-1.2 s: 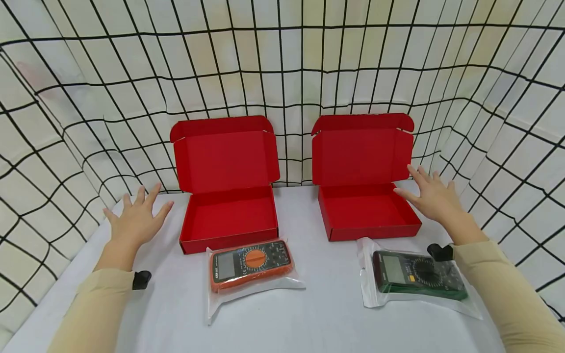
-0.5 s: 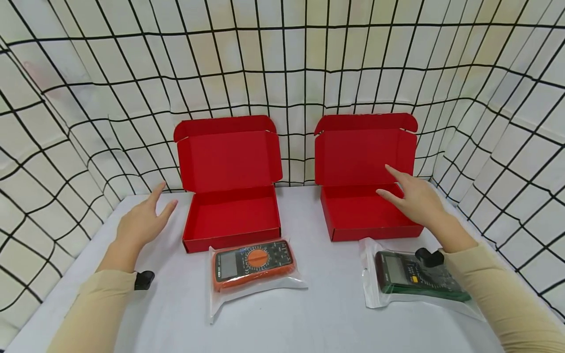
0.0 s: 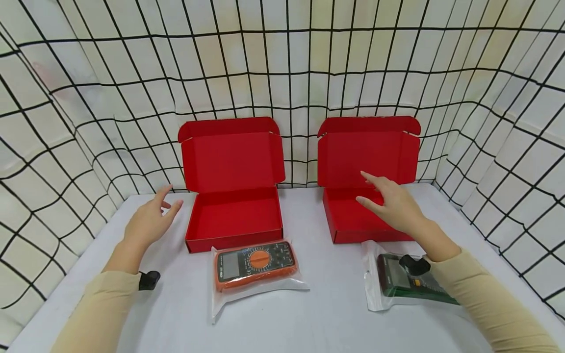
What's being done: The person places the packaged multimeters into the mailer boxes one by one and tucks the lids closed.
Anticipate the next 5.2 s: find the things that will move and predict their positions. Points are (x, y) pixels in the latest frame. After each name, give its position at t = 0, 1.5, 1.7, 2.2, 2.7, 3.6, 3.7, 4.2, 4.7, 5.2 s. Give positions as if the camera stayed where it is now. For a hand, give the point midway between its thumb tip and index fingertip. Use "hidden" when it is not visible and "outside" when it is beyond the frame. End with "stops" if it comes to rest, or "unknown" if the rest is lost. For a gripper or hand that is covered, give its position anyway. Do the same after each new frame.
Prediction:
bagged orange multimeter: (256, 267) (256, 267) (256, 267) (255, 266) (255, 267) (254, 266) (255, 267) (258, 269) (266, 262) (269, 242)
left hand: (168, 193) (180, 209) (181, 212) (181, 217) stops
right hand: (348, 187) (256, 244) (252, 247) (244, 263) (243, 267) (240, 269) (239, 269) (243, 271) (251, 264) (256, 244)

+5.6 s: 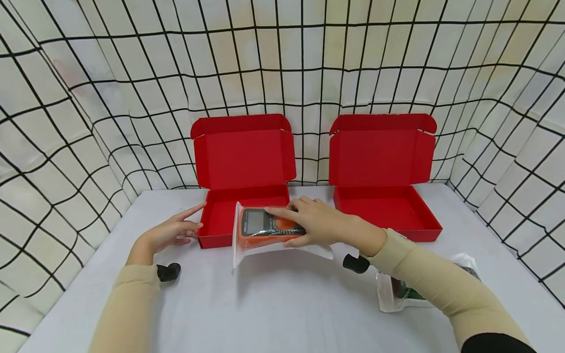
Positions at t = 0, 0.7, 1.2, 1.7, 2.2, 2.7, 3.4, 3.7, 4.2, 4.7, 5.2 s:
bagged orange multimeter: (277, 226) (262, 215) (255, 207) (249, 204) (246, 201) (247, 205) (249, 211) stops
right hand: (265, 229) (252, 216) (245, 208) (238, 204) (234, 202) (235, 204) (237, 211) (236, 213) (237, 213) (238, 214) (242, 206)

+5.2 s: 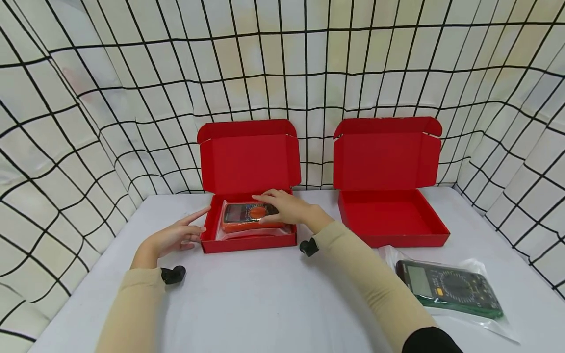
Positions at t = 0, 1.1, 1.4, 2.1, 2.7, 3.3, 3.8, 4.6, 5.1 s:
left hand: (197, 217) (182, 182) (185, 177) (196, 176) (197, 179) (194, 185) (193, 189) (193, 195) (191, 197)
right hand: (246, 210) (287, 169) (287, 166) (280, 171) (281, 175) (279, 180) (280, 183) (284, 187) (285, 190)

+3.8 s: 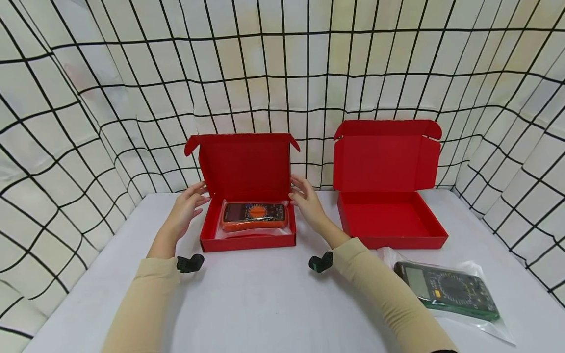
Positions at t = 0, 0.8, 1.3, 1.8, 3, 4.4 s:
left hand: (193, 188) (193, 194) (191, 196) (181, 189) (181, 173) (183, 186)
right hand: (280, 183) (284, 187) (286, 190) (287, 187) (279, 171) (281, 186)

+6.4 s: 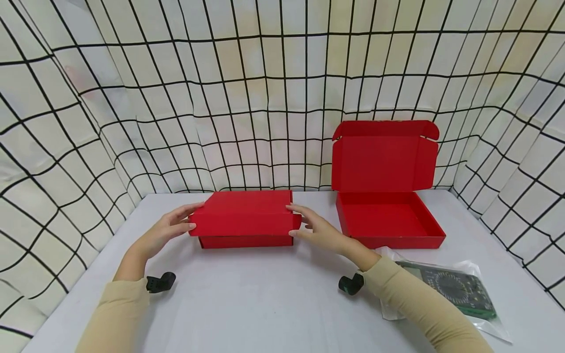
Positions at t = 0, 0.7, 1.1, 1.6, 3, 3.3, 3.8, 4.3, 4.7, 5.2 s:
left hand: (189, 213) (200, 218) (202, 220) (206, 223) (207, 228) (207, 227) (213, 221) unknown
right hand: (277, 219) (276, 228) (276, 230) (275, 232) (277, 237) (276, 237) (280, 239) (289, 244) (287, 245) (284, 247)

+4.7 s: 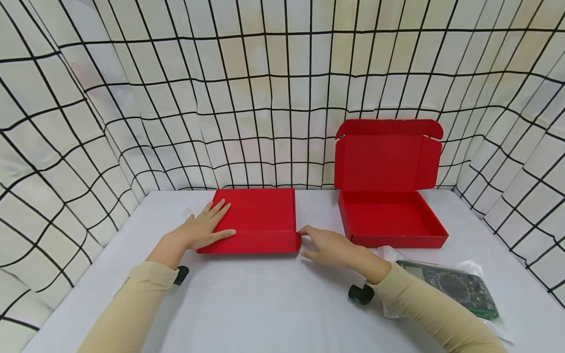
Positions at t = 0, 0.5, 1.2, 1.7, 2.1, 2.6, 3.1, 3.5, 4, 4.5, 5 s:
red mailer box: (252, 220) (252, 220) (252, 219) (252, 220) (252, 220) (252, 220) (260, 216) (264, 214) stops
right hand: (289, 243) (286, 245) (285, 244) (284, 244) (284, 244) (284, 230) (272, 220) stops

